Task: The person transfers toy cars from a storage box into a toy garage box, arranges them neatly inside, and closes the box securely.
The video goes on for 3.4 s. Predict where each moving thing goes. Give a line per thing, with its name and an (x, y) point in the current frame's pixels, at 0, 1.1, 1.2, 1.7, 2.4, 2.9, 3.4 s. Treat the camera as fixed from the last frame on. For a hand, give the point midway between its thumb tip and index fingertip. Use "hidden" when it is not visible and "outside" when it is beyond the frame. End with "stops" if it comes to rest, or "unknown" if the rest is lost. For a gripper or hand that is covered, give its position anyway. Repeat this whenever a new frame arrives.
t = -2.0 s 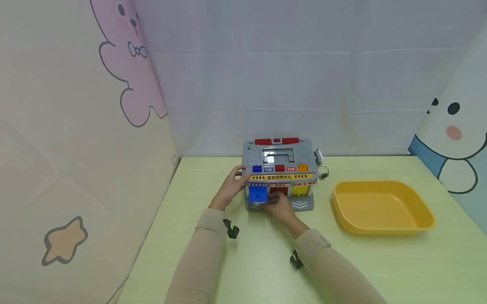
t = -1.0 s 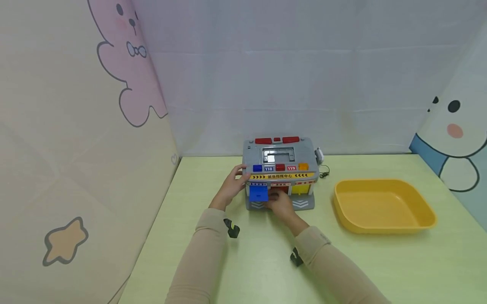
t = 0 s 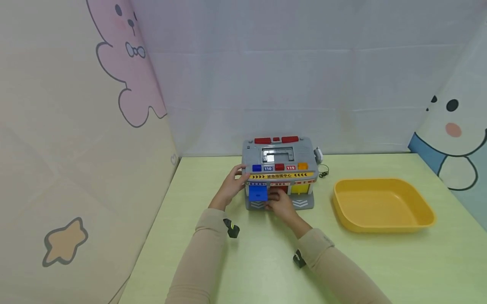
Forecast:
right hand: (267, 196) (273, 192) (273, 190) (269, 184) stops

